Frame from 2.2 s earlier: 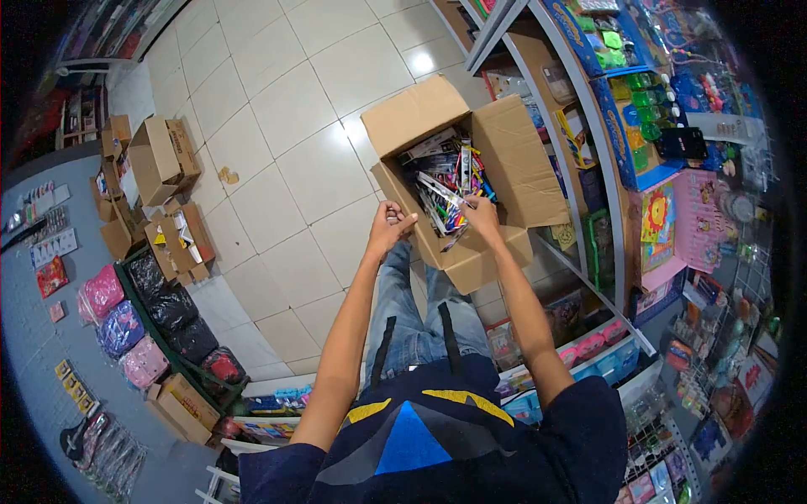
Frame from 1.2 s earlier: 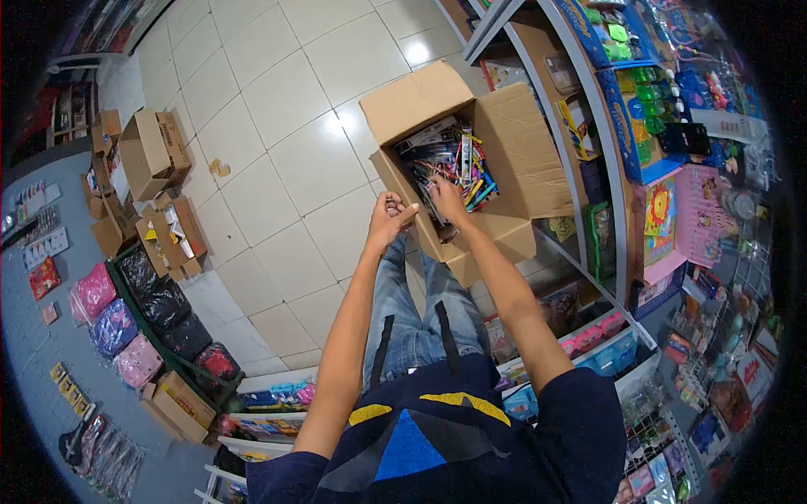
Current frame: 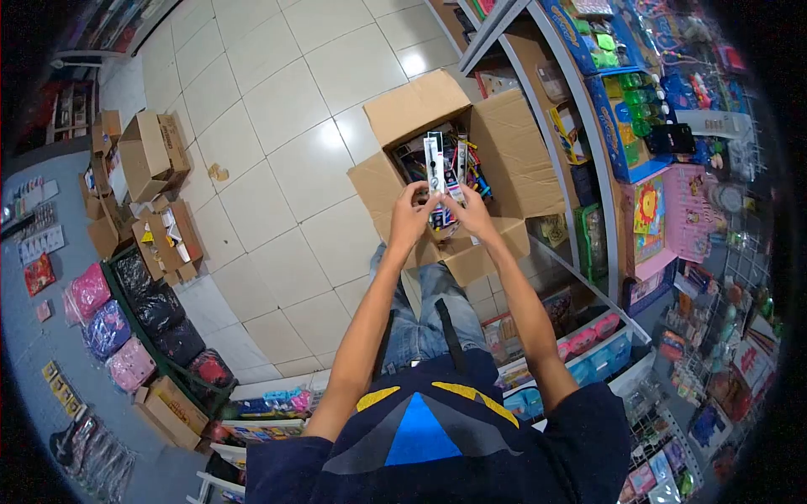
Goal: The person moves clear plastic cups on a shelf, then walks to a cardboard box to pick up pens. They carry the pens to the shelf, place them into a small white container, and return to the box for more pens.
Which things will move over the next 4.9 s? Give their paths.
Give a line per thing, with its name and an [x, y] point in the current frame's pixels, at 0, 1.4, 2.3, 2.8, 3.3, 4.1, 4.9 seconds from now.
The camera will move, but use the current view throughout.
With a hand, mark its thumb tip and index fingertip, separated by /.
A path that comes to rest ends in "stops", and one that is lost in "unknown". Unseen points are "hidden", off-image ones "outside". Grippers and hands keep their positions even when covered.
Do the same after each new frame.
bunch of black-and-white packaged pens: [435, 164] [410, 198] [393, 217] [367, 239] [356, 235] [346, 238] [351, 229]
left hand: [435, 195]/[428, 186] [417, 188]/[425, 190] [388, 202]/[404, 210] [367, 226]/[376, 232] [355, 222]/[366, 227] [353, 233]/[357, 239] [353, 220]/[364, 227]
right hand: [442, 198]/[444, 193] [437, 203]/[443, 193] [459, 161]/[472, 164] [464, 169]/[470, 167] [433, 153]/[432, 149] [433, 159]/[436, 157] [444, 142]/[438, 157]

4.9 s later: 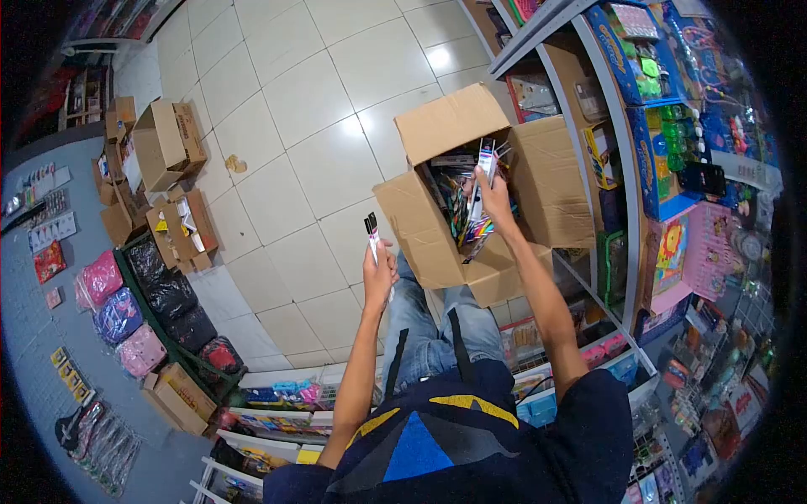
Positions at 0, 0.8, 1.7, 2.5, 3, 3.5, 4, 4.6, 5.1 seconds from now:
bunch of black-and-white packaged pens: [377, 252] [409, 232] [425, 236] [420, 247] [393, 254] [388, 260] [382, 266] [399, 259] [389, 247]
left hand: [380, 243]/[391, 249] [396, 216]/[416, 219] [433, 226]/[442, 225] [415, 227]/[426, 234] [401, 239]/[401, 232] [396, 247]/[399, 244] [391, 256]/[393, 252] [399, 238]/[407, 252] [400, 233]/[401, 237]
right hand: [480, 167]/[472, 181] [410, 226]/[415, 222] [436, 227]/[439, 226] [435, 234]/[449, 228] [438, 200]/[443, 182] [437, 195]/[445, 178] [436, 198]/[440, 187] [453, 242]/[453, 233] [445, 255]/[436, 247]

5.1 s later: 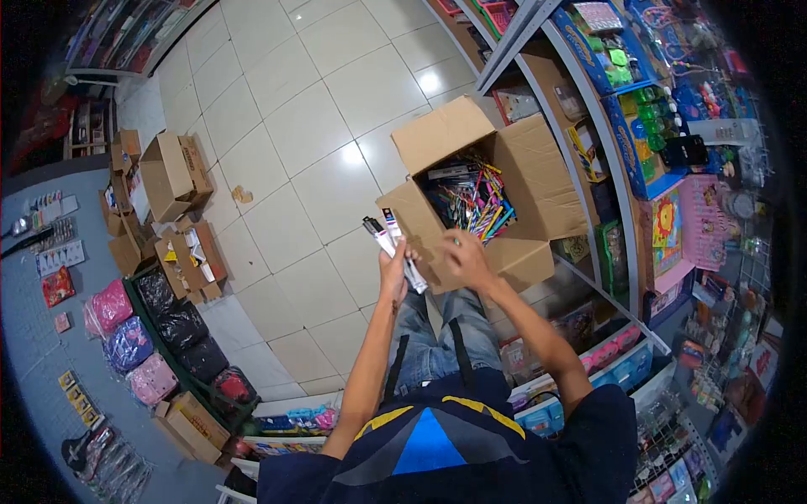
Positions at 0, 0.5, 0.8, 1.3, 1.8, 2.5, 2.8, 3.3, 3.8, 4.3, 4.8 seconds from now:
bunch of black-and-white packaged pens: [395, 251] [367, 285] [373, 274] [395, 251] [479, 269] [490, 363] [501, 411] [508, 438] [507, 484] [504, 494] [545, 487]
left hand: [404, 237]/[405, 241] [372, 274]/[376, 273] [378, 264]/[383, 263] [410, 247]/[411, 255] [485, 282]/[482, 278] [509, 337]/[511, 339] [523, 384]/[506, 407] [503, 448]/[496, 443] [488, 481]/[486, 477] [503, 498]/[492, 493] [538, 489]/[530, 486]
right hand: [447, 253]/[438, 245] [470, 182]/[470, 179] [474, 179]/[475, 178] [480, 244]/[486, 239] [493, 296]/[505, 294] [517, 377]/[539, 357] [526, 409]/[554, 405] [516, 440]/[525, 431] [506, 489]/[509, 484] [503, 492]/[503, 489] outside/[512, 500]

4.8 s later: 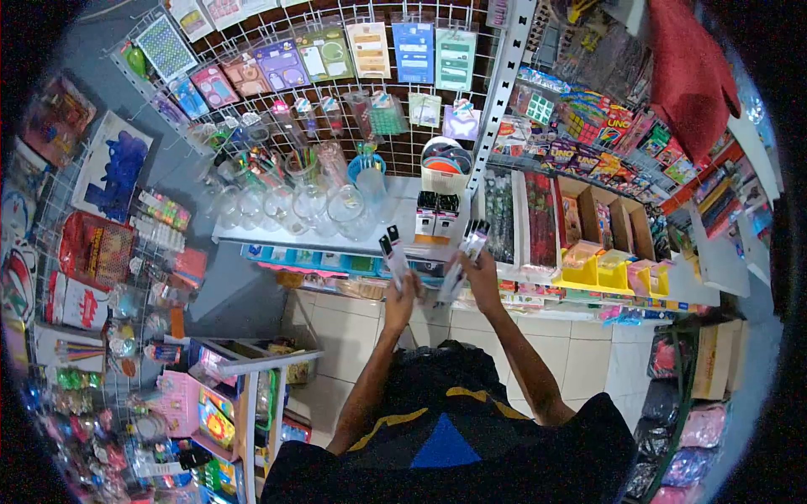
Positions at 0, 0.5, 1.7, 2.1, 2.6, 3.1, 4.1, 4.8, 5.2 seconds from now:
bunch of black-and-white packaged pens: [397, 261] [426, 191] [446, 183] [439, 184] [439, 182] [433, 182] [429, 192] [414, 189] [442, 190]
left hand: [407, 273]/[419, 279] [437, 204]/[427, 197] [447, 200]/[453, 177] [449, 202]/[450, 184] [445, 202]/[441, 190] [442, 201]/[439, 196] [439, 220]/[438, 190] [429, 202]/[421, 212] [443, 214]/[446, 215]
right hand: [459, 254]/[458, 253] [483, 211]/[472, 206] [461, 204]/[467, 206] [453, 199]/[455, 193] [455, 211]/[454, 202] [456, 213]/[454, 201] [462, 210]/[455, 206] [439, 201]/[435, 184] [437, 200]/[434, 195]

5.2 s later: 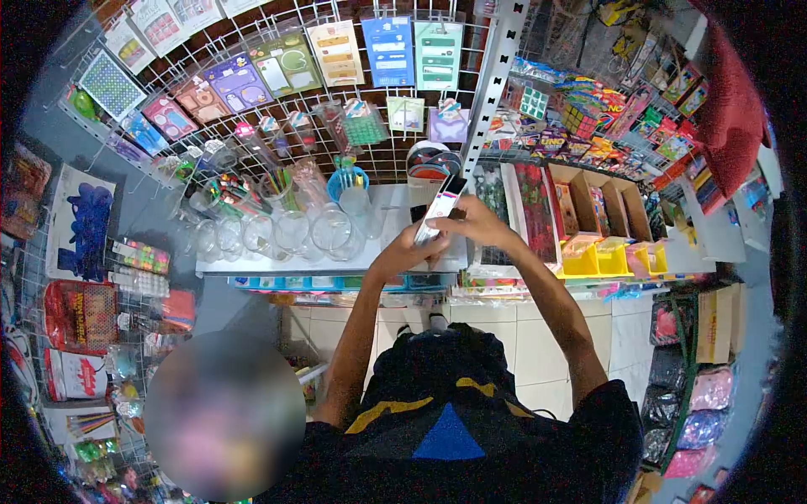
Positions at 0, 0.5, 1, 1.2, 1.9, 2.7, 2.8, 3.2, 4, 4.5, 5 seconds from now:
bunch of black-and-white packaged pens: [439, 210] [440, 215] [465, 206] [465, 204] [460, 186] [435, 184] [436, 180] [457, 178] [422, 197] [420, 207] hidden
left hand: [442, 238]/[444, 235] [434, 230]/[428, 216] [437, 239]/[436, 225] [436, 242]/[433, 229] [423, 225]/[421, 201] [414, 212]/[419, 199] [418, 217]/[424, 195] [421, 218]/[423, 213] [421, 216]/[421, 202] [420, 217]/[421, 202] [418, 239]/[414, 205]
right hand: [435, 225]/[430, 218] [439, 222]/[438, 223] [448, 226]/[449, 220] [443, 233]/[446, 224] [450, 205]/[449, 196] [431, 210]/[426, 195] [431, 206]/[425, 188] [447, 201]/[446, 196] [424, 222]/[417, 207] [425, 222]/[422, 206] [429, 222]/[425, 212]

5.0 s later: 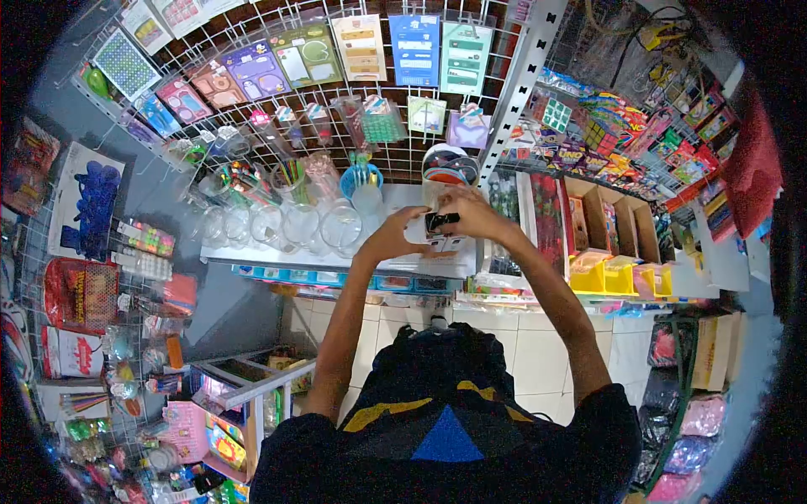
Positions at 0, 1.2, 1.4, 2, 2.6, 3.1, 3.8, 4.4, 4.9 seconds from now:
small white pen display box: [441, 237] [440, 230] [423, 218] [388, 184] [388, 171] [394, 172] [399, 178] stops
left hand: [429, 243]/[428, 208] [419, 239]/[409, 209] [402, 252]/[397, 235] [366, 246]/[364, 238] [370, 233]/[367, 222] [373, 234]/[369, 222] [376, 233]/[372, 220] [356, 286]/[350, 278] [404, 279]/[400, 266]
right hand: [442, 228]/[439, 217] [454, 232]/[453, 203] [437, 218]/[439, 189] [403, 179]/[411, 157] [395, 168]/[404, 151] [411, 172]/[412, 157] [422, 173]/[413, 155] [437, 184]/[441, 174] [468, 207]/[486, 184]

